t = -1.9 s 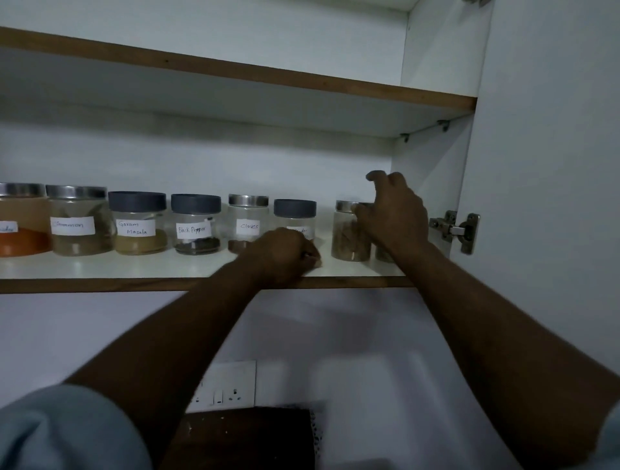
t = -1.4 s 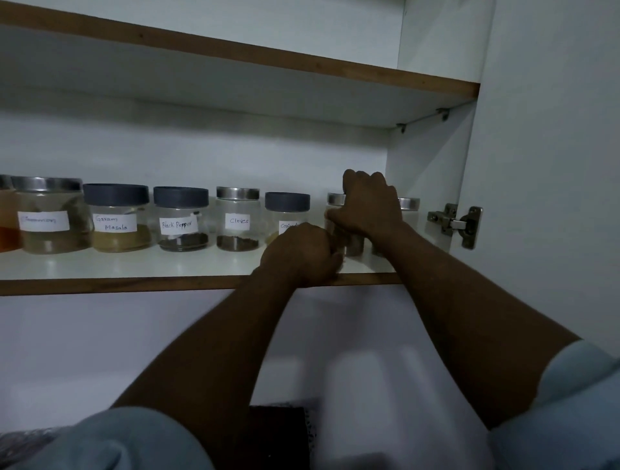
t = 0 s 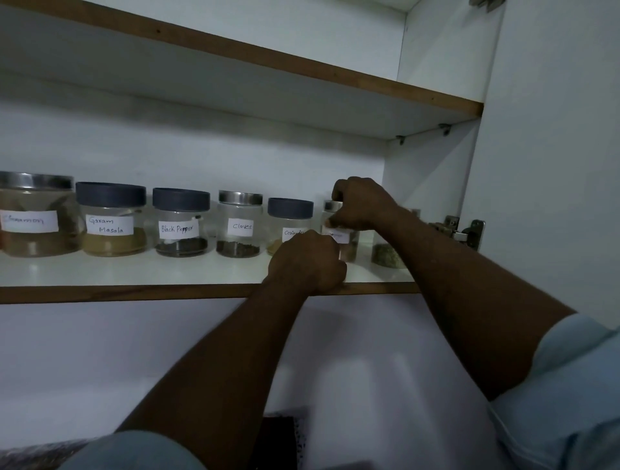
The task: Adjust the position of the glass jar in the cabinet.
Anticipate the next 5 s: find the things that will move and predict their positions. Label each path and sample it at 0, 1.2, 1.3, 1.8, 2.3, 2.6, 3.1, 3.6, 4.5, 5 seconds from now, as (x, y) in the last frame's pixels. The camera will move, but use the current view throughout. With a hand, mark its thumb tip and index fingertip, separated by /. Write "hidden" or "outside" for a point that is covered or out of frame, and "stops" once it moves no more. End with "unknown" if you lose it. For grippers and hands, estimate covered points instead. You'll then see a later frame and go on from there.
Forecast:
steel-lid jar of green fennel seeds: (391, 244) (391, 244) (391, 238) (391, 235) (387, 236) (386, 235) (388, 233) (380, 230) stops
left hand: (339, 259)/(328, 262) (346, 257)/(338, 266) (354, 263)/(349, 268) (367, 264)/(361, 267) (361, 264)/(357, 268) (366, 264)/(364, 264) (413, 272)/(377, 280) (415, 273)/(379, 275) (415, 277)/(378, 274) (369, 284)/(355, 267)
right hand: (327, 222)/(337, 200) (357, 191)/(381, 178) (367, 217)/(399, 200) (370, 219)/(389, 203) (369, 223)/(381, 203) (375, 223)/(382, 200) (385, 227)/(387, 205) (380, 225)/(379, 204) stops

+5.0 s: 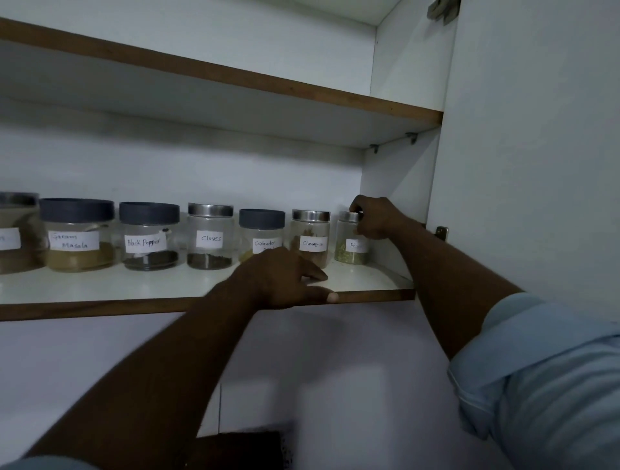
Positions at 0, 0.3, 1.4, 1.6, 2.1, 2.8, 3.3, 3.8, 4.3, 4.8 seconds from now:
steel-lid jar of cinnamon sticks: (310, 238) (310, 238) (310, 235) (314, 234) (313, 232) (314, 222) stops
grey-lid coriander powder jar: (262, 235) (262, 235) (262, 235) (262, 235) (262, 235) (259, 235) (264, 233) (267, 231) (262, 233) (242, 233)
left hand: (336, 293)/(327, 275) (340, 289)/(329, 273) (338, 277)/(303, 277) (339, 277)/(304, 277) (338, 275)/(303, 279) (248, 261)/(238, 266) (255, 261)/(241, 266) (254, 259)/(241, 265) (250, 253)/(233, 264) (210, 253)/(198, 263)
right hand: (359, 229)/(353, 211) (353, 227)/(353, 209) (304, 233)/(309, 208) (310, 231)/(313, 206) (308, 229)/(313, 204) (249, 236)/(259, 208) (253, 233)/(269, 210) (258, 230)/(274, 208) (255, 204)/(274, 183) (202, 227)/(214, 189)

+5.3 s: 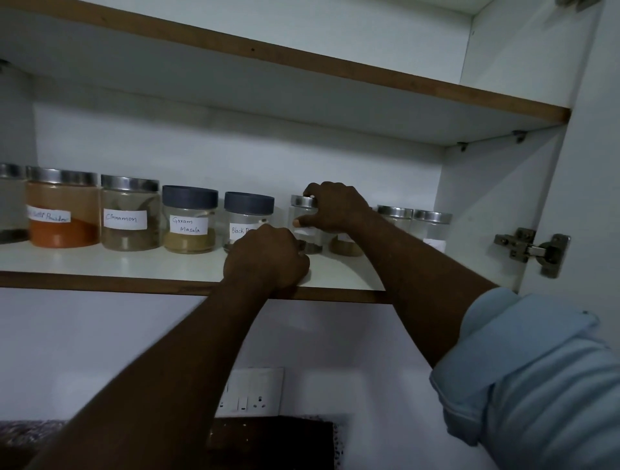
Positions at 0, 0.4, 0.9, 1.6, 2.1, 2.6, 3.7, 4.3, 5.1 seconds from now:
grey-lid garam masala jar: (189, 219) (189, 219) (189, 219) (189, 219) (189, 219) (189, 219) (211, 214) (174, 208) (174, 208)
wide steel-lid cinnamon jar: (130, 213) (130, 213) (130, 213) (130, 213) (130, 213) (130, 213) (130, 213) (130, 213) (147, 208)
left hand: (303, 251)/(290, 259) (303, 249)/(288, 257) (261, 252)/(253, 259) (246, 250)/(231, 256) (242, 252)/(228, 261) (183, 248)/(167, 249) (180, 251)/(178, 255) (134, 250)/(131, 252) (104, 239)/(110, 246)
right hand: (295, 221)/(309, 194) (294, 219)/(309, 193) (277, 176)/(285, 161) (254, 224)/(260, 196) (252, 225)/(257, 196) (203, 192)/(214, 161) (205, 222)/(213, 192) (144, 163)/(168, 143) (140, 214)/(153, 173)

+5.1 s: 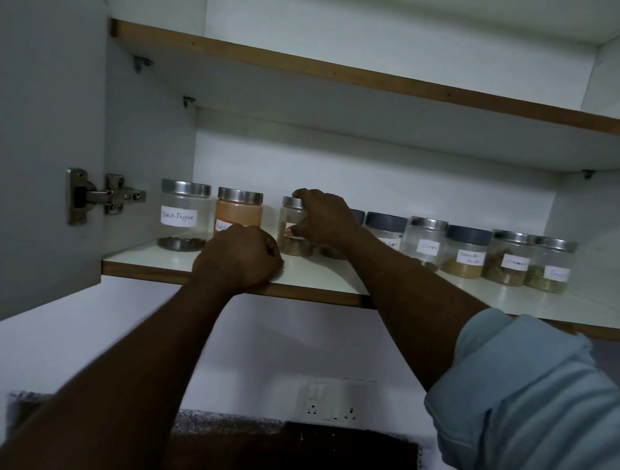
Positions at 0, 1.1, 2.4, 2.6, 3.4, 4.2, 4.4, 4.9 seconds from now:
steel-lid black pepper jar: (184, 215) (184, 215) (184, 215) (184, 215) (201, 207) stops
left hand: (279, 254)/(279, 260) (216, 247)/(209, 259) (215, 248)/(212, 252) (204, 247)/(208, 250) (207, 246)/(208, 243) (200, 247)/(199, 252) (206, 250)/(198, 260) (162, 354)/(172, 339)
right hand: (288, 231)/(296, 195) (243, 185)/(256, 157) (203, 188)/(223, 156) (156, 190)/(163, 163) (190, 216)/(188, 182) (232, 262)/(244, 258) (239, 321)/(263, 273) (245, 398)/(251, 326)

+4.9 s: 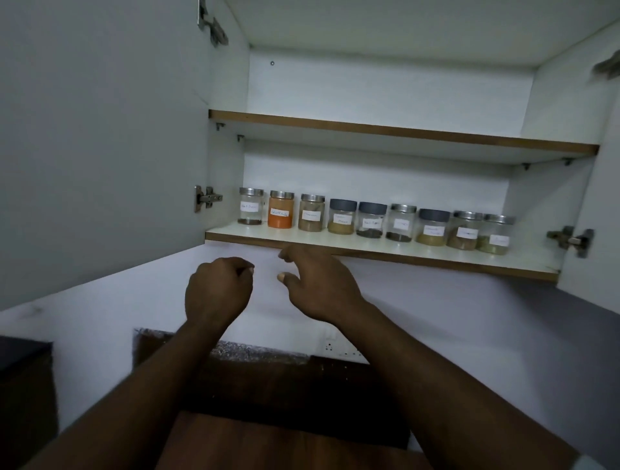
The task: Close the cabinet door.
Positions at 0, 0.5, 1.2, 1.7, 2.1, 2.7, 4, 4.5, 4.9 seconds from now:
left-hinged wooden cabinet door: (102, 131) (102, 131) (105, 88) (245, 105) (280, 124) (284, 142) (329, 165) stops
right-hinged wooden cabinet door: (597, 228) (597, 228) (597, 228) (597, 228) (597, 228) (597, 228) (597, 228) (597, 228) outside
left hand: (247, 263)/(248, 261) outside outside (262, 307)/(254, 238) (344, 295)/(332, 234) (332, 297)/(342, 246) (516, 315)/(548, 267) outside outside
right hand: (280, 273)/(282, 251) (118, 281)/(135, 255) outside/(36, 212) (308, 258)/(310, 260) (366, 286)/(382, 252) (359, 295)/(380, 259) (590, 322)/(573, 300) outside outside

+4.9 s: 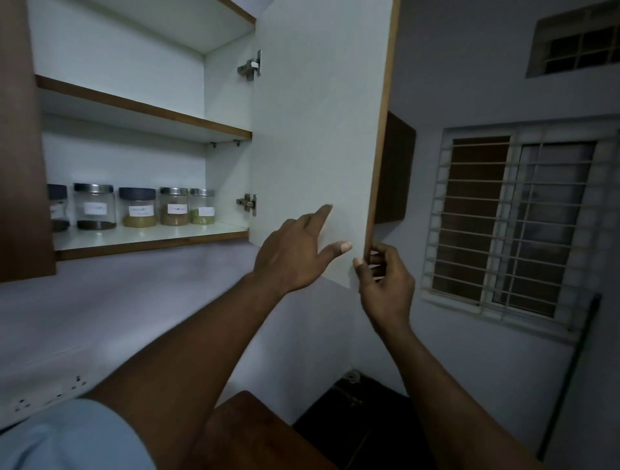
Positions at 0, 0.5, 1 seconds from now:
right-hinged wooden cabinet door: hidden (193, 128) (143, 117)
left hand: (347, 240)/(327, 200) (224, 217)/(190, 168) (88, 271)/(78, 204)
right hand: (358, 258)/(367, 248) (187, 280)/(225, 240) (67, 287)/(101, 238)

